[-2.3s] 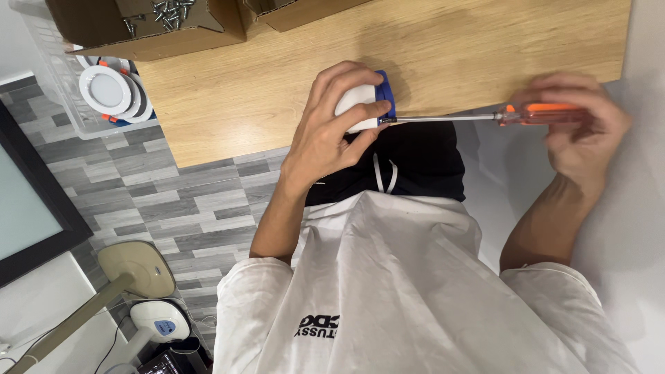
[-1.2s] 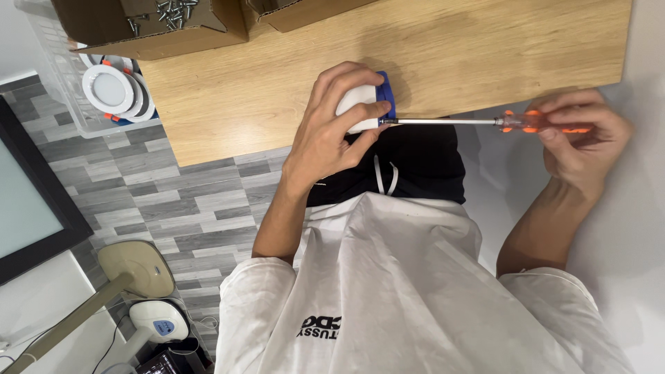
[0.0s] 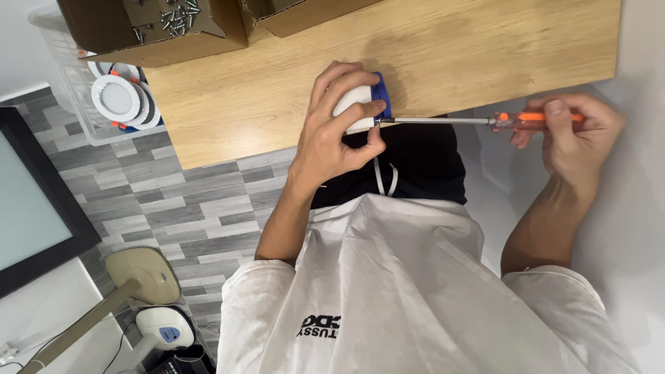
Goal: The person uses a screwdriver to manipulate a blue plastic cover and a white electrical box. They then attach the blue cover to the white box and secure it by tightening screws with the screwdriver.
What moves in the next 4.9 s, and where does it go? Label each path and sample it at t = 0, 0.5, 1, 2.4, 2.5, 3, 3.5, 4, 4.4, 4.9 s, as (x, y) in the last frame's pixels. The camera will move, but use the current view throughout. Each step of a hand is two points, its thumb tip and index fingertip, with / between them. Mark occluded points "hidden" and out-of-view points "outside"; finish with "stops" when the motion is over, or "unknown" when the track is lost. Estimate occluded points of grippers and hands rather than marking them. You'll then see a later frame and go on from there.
orange-handled screwdriver: (490, 122) (489, 115) (487, 116) (506, 122) (506, 122) (518, 98) (487, 71) (454, 60) (448, 58) (430, 60)
blue socket cover with flip lid: (381, 96) (383, 96) (382, 95) (377, 110) (379, 112) (379, 112) (382, 105) (379, 107) (375, 108) (430, 93)
white electrical box: (354, 106) (356, 106) (356, 104) (351, 116) (351, 119) (351, 119) (364, 102) (376, 117) (376, 112) (366, 98)
left hand: (376, 120)/(381, 109) (376, 121)/(382, 111) (378, 118)/(383, 109) (367, 115)/(362, 109) (323, 99)/(323, 95) (204, 32)/(179, 54) (392, 134)/(391, 76) (401, 137)/(401, 74) (397, 134)/(395, 88) (452, 148)/(455, 85)
right hand: (551, 96)/(532, 108) (553, 121)/(544, 99) (534, 118)/(538, 111) (536, 144)/(554, 159) (537, 146)/(555, 162) (545, 129)/(560, 135) (521, 90)/(538, 82) (481, 76)/(494, 65) (472, 77)/(486, 60) (458, 54)/(462, 23)

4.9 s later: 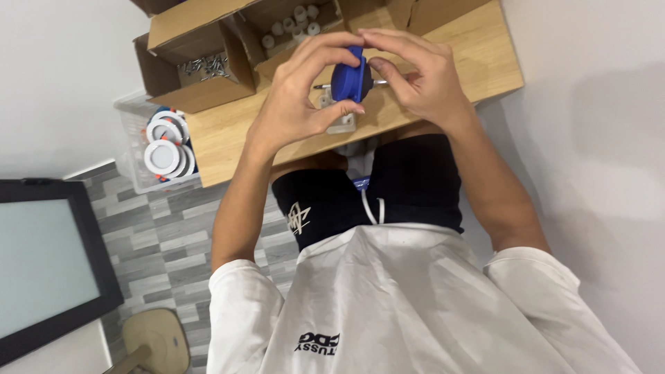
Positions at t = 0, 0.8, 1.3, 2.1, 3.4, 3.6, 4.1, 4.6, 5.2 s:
orange-handled screwdriver: (382, 82) (382, 82) (382, 82) (392, 58) outside outside outside outside outside
blue socket cover with flip lid: (351, 77) (162, 70) (24, 65) outside outside outside outside outside outside
right hand: (372, 59)/(364, 37) outside outside (403, 64)/(396, 54) outside outside outside outside outside

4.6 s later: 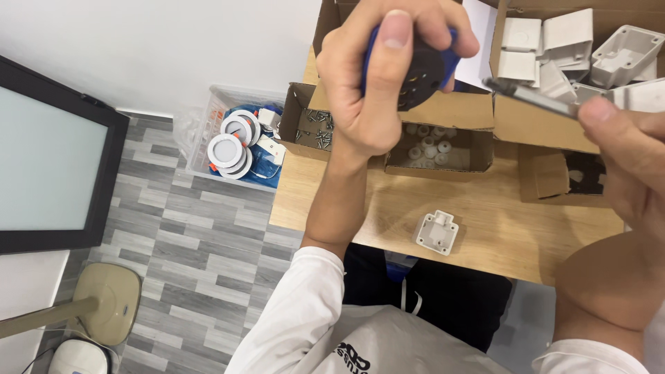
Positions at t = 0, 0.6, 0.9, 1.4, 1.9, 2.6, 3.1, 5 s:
orange-handled screwdriver: (572, 110) (529, 130) (540, 123) (512, 116) (576, 129) (506, 146) (495, 130) hidden
blue socket cover with flip lid: (418, 66) (438, 84) (444, 79) (437, 71) (393, 70) (418, 93) (424, 78) (453, 34)
left hand: (395, 22)/(433, 45) (420, 43)/(464, 65) (436, 30)/(473, 62) (426, 28)/(461, 55) (356, 23)/(404, 49) (392, 50)/(440, 75) (392, 32)/(444, 55) (492, 96)/outside
right hand: (595, 134)/(589, 102) (578, 129)/(549, 122) (568, 125)/(559, 118) (573, 118)/(532, 107) (599, 121)/(596, 180) (558, 140)/(522, 132) (548, 124)/(509, 124) unknown

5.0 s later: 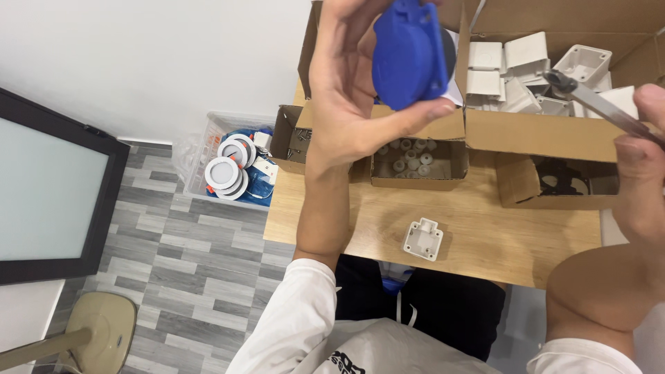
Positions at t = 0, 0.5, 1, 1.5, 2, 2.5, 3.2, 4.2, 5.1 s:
orange-handled screwdriver: hidden (601, 110) (571, 161) (543, 138) (520, 97) (530, 94) (597, 67) (563, 90) (565, 92)
blue socket cover with flip lid: (412, 56) (477, 61) (530, 73) (535, 72) (505, 55) (495, 58) (490, 58) (481, 61) (483, 65)
left hand: (451, 107)/outside (515, 117)/(494, 5) (521, 118)/(559, 24) (518, 49)/(550, 23) (490, 27)/outside (477, 21)/(498, 36) (481, 26)/(483, 67) (475, 34)/(484, 77) (476, 37)/(486, 80)

